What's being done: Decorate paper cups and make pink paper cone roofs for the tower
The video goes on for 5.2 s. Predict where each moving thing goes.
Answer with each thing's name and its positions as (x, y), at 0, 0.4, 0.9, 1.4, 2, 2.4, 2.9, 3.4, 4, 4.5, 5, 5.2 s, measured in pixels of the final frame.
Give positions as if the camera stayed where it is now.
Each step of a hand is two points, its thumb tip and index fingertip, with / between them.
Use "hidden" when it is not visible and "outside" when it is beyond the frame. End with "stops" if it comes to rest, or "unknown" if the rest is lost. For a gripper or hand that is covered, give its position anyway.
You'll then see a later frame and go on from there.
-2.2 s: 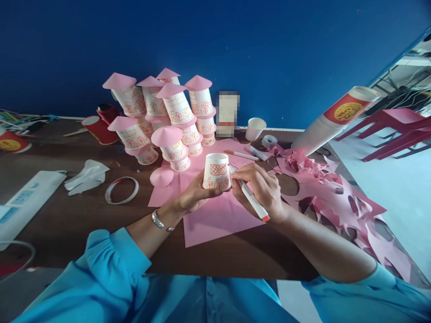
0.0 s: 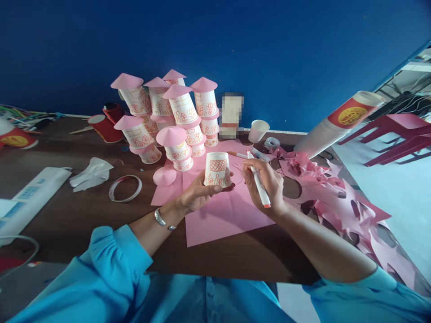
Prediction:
white paper cup with red drawings: (218, 170) (215, 168) (211, 164) (214, 167) (223, 168) (218, 171) (220, 170) (224, 171) (222, 174) stops
white marker with red end: (260, 184) (250, 177) (246, 178) (265, 183) (250, 184) (248, 189) (251, 184) (270, 185) (252, 207) (251, 209) (251, 208) (256, 202)
left hand: (222, 188)/(229, 173) (219, 184)/(229, 167) (222, 183)/(221, 158) (222, 187)/(222, 165) (224, 185)/(229, 172) (235, 191)/(225, 173) (232, 189)/(221, 169) (228, 186)/(216, 164) (233, 190)/(218, 174) (231, 191)/(218, 176) (235, 193)/(219, 178) (236, 193)/(221, 173)
right hand: (244, 171)/(241, 165) (237, 170)/(238, 162) (227, 177)/(233, 162) (252, 173)/(244, 162) (235, 182)/(239, 168) (233, 185)/(237, 173) (238, 181)/(241, 169) (256, 176)/(258, 170) (238, 195)/(235, 194) (238, 196)/(234, 194) (238, 194)/(233, 191) (242, 190)/(239, 189)

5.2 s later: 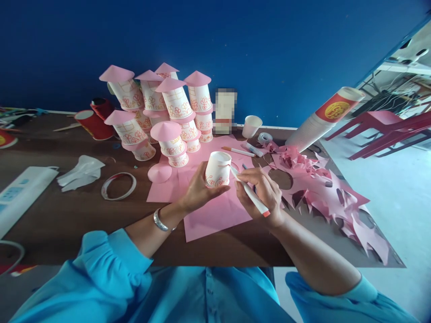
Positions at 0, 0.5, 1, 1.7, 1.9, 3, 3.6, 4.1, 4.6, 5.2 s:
white marker with red end: (251, 192) (261, 191) (263, 191) (257, 197) (256, 198) (258, 191) (258, 196) (249, 207) (239, 204) (239, 203)
left hand: (232, 186)/(217, 167) (228, 189)/(224, 167) (223, 188)/(229, 172) (226, 188)/(224, 170) (228, 188)/(224, 172) (226, 189)/(227, 169) (224, 187)/(223, 170) (227, 186)/(220, 171) (232, 192)/(217, 174) (232, 192)/(218, 174)
right hand: (238, 181)/(235, 180) (246, 179)/(243, 178) (247, 180)/(246, 180) (241, 184)/(240, 183) (240, 185)/(239, 183) (243, 179)/(242, 179) (242, 181)/(239, 183) (235, 193)/(232, 193) (227, 190)/(225, 189) (227, 188)/(226, 189)

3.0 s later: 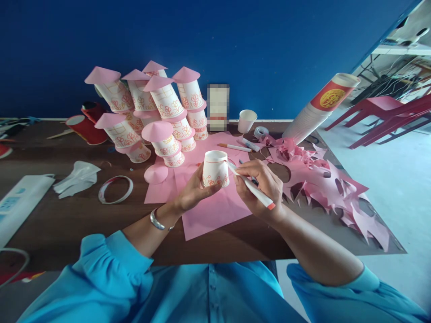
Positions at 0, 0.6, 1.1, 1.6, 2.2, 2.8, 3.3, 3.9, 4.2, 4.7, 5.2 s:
white marker with red end: (253, 187) (253, 191) (243, 204) (234, 201) (234, 199) (233, 200) (238, 198) (243, 195) (246, 195) (250, 191) (249, 190)
left hand: (222, 186)/(222, 167) (220, 184)/(219, 167) (222, 183)/(216, 168) (228, 189)/(213, 171) (228, 189)/(214, 172) (227, 186)/(213, 171) (223, 180)/(213, 166) (220, 180)/(215, 167) (220, 181)/(217, 168) (223, 183)/(220, 170) (224, 184)/(221, 170)
right hand: (237, 176)/(235, 175) (236, 177)/(233, 180) (229, 189)/(226, 190) (222, 187)/(219, 187) (222, 185)/(220, 186) (221, 187)/(219, 189) (226, 184)/(222, 185) (232, 180)/(228, 182) (234, 182)/(229, 182) (237, 180)/(234, 178) (235, 178)/(233, 178)

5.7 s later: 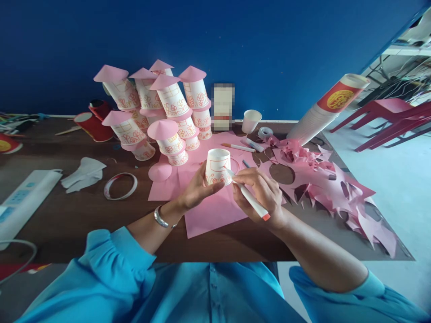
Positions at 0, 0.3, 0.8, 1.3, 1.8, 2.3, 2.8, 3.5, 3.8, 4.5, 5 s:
white marker with red end: (249, 196) (246, 200) (254, 192) (250, 195) (241, 201) (251, 195) (245, 200) (250, 200) (249, 198) (240, 201) (242, 202)
right hand: (236, 183)/(232, 182) (232, 186)/(228, 186) (241, 179)/(238, 179) (236, 182)/(234, 182) (228, 188)/(225, 189) (238, 182)/(234, 180) (231, 186)/(227, 186) (234, 185)/(230, 184) (235, 183)/(231, 183) (228, 186)/(225, 189) (229, 188)/(225, 188)

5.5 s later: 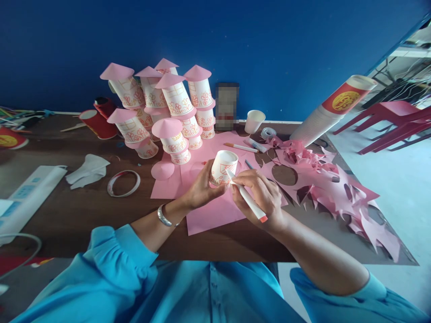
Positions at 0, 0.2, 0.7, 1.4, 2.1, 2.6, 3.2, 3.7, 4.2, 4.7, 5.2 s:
white marker with red end: (248, 198) (243, 200) (247, 199) (252, 199) (255, 192) (251, 197) (255, 197) stops
left hand: (233, 186)/(223, 168) (234, 189)/(222, 169) (234, 187)/(223, 168) (228, 181)/(222, 168) (230, 182)/(228, 175) (229, 182)/(228, 175) (228, 181)/(228, 172) (230, 184)/(231, 175) (230, 186)/(233, 176) (230, 185)/(234, 174) (228, 185)/(229, 175)
right hand: (235, 184)/(231, 185) (231, 185)/(227, 186) (234, 184)/(230, 183) (239, 185)/(234, 184) (241, 179)/(238, 178) (237, 183)/(234, 182) (241, 181)/(238, 181) stops

